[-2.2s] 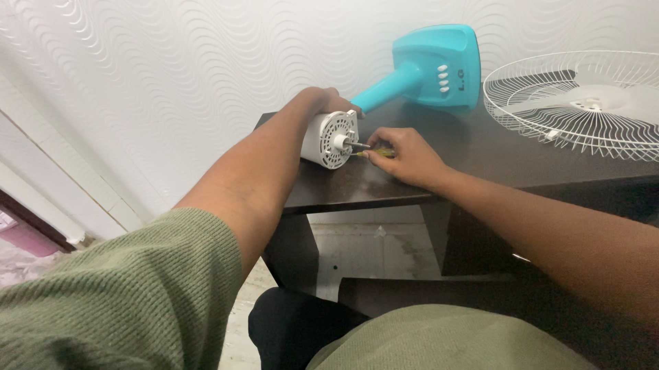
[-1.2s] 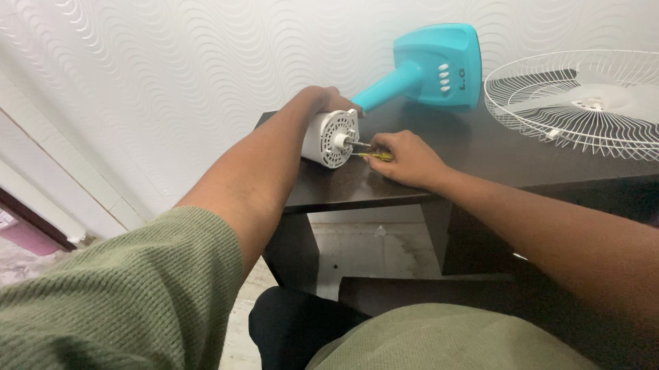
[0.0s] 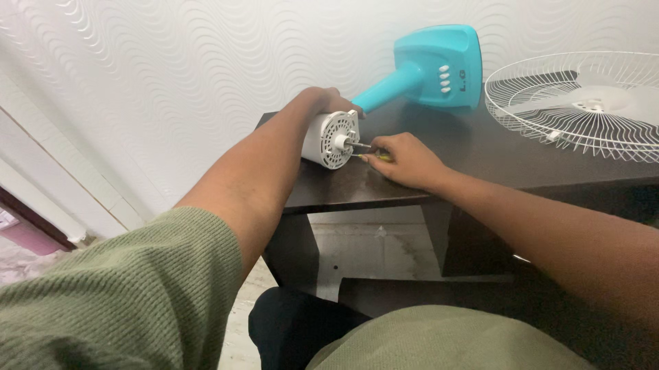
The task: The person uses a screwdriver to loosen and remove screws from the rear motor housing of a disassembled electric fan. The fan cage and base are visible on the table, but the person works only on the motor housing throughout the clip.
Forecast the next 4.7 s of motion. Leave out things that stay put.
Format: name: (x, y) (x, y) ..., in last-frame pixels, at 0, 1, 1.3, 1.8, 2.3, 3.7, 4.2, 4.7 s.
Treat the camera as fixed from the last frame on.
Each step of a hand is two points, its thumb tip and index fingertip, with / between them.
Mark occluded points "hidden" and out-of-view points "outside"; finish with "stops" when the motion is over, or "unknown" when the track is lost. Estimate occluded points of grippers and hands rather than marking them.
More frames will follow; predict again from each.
yellow-handled screwdriver: (375, 156) (373, 157) (374, 155) (375, 154) (373, 156) (362, 145) (361, 145) (369, 152)
right hand: (367, 160)/(375, 155) (366, 157)/(372, 154) (369, 162)/(372, 149) (366, 159)/(370, 149) (372, 161)/(371, 146) (345, 159)/(352, 147) (346, 161)/(354, 151) (366, 163)/(369, 139)

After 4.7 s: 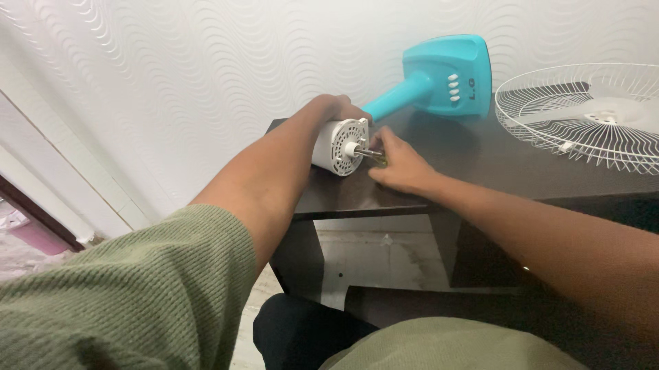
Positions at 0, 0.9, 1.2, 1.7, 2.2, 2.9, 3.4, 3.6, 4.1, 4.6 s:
left hand: (369, 126)/(350, 121) (370, 127)/(351, 121) (371, 127)/(351, 121) (370, 127)/(350, 121) (370, 128)/(348, 121) (369, 128)/(349, 122) (362, 130)/(370, 124) (365, 128)/(370, 124) (360, 129)/(367, 124) (367, 123)/(363, 122)
right hand: (373, 169)/(376, 145) (378, 169)/(385, 165) (375, 168)/(382, 164) (375, 167)/(382, 165) (379, 172)/(385, 165) (376, 170)/(381, 162) (365, 170)/(377, 161) (364, 161)/(372, 168) (349, 168)/(363, 162) (352, 166)/(361, 154)

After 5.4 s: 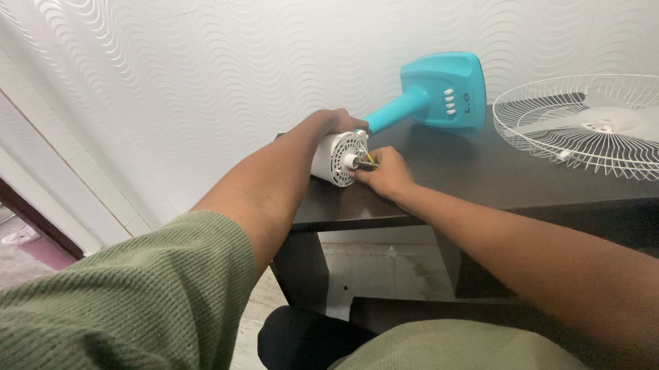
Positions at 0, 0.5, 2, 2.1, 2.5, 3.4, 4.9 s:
yellow-handled screwdriver: (370, 158) (370, 158) (369, 160) (370, 161) (374, 161) (578, 117) (563, 132)
left hand: (364, 138)/(365, 133) (363, 138)/(364, 133) (367, 138)/(366, 134) (368, 137)/(362, 134) (369, 140)/(362, 135) (441, 175)/(438, 161) (436, 186)/(430, 175)
right hand: (352, 175)/(359, 171) (351, 175)/(360, 168) (353, 177)/(363, 174) (355, 177)/(365, 173) (361, 178)/(369, 171) (538, 136)/(546, 133) (548, 148)/(548, 143)

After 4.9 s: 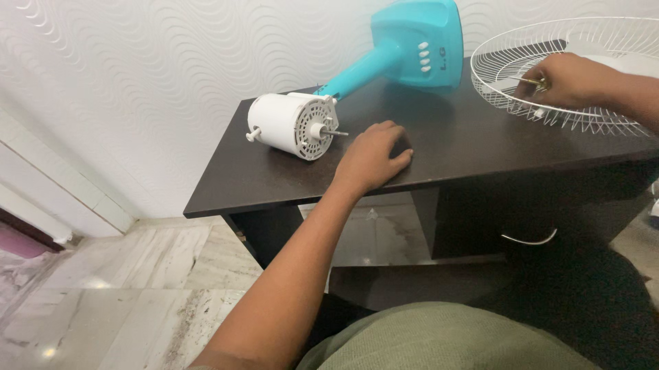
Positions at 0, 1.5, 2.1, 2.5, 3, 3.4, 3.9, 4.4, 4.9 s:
yellow-handled screwdriver: (540, 83) (421, 115) (387, 147) (377, 150) (377, 151) (376, 151) (364, 149) (366, 150) (355, 149)
white fan motor housing on turquoise stand: (292, 125) (316, 135) (328, 137) (330, 138) (330, 137) (330, 137) (331, 137) (329, 136) (325, 134)
left hand: (408, 154)/(402, 143) (311, 96)/(301, 105) (356, 98)/(334, 78) (359, 104)/(342, 95) (359, 105)/(342, 93) (361, 103)/(343, 93) (360, 105)/(346, 98) (358, 107)/(345, 100) (352, 106)/(343, 93)
right hand: (524, 102)/(525, 96) (414, 118)/(416, 112) (380, 152)/(375, 145) (371, 154)/(368, 149) (369, 155)/(366, 150) (369, 156)/(365, 149) (371, 160)/(361, 146) (363, 160)/(368, 148) (348, 155)/(357, 149)

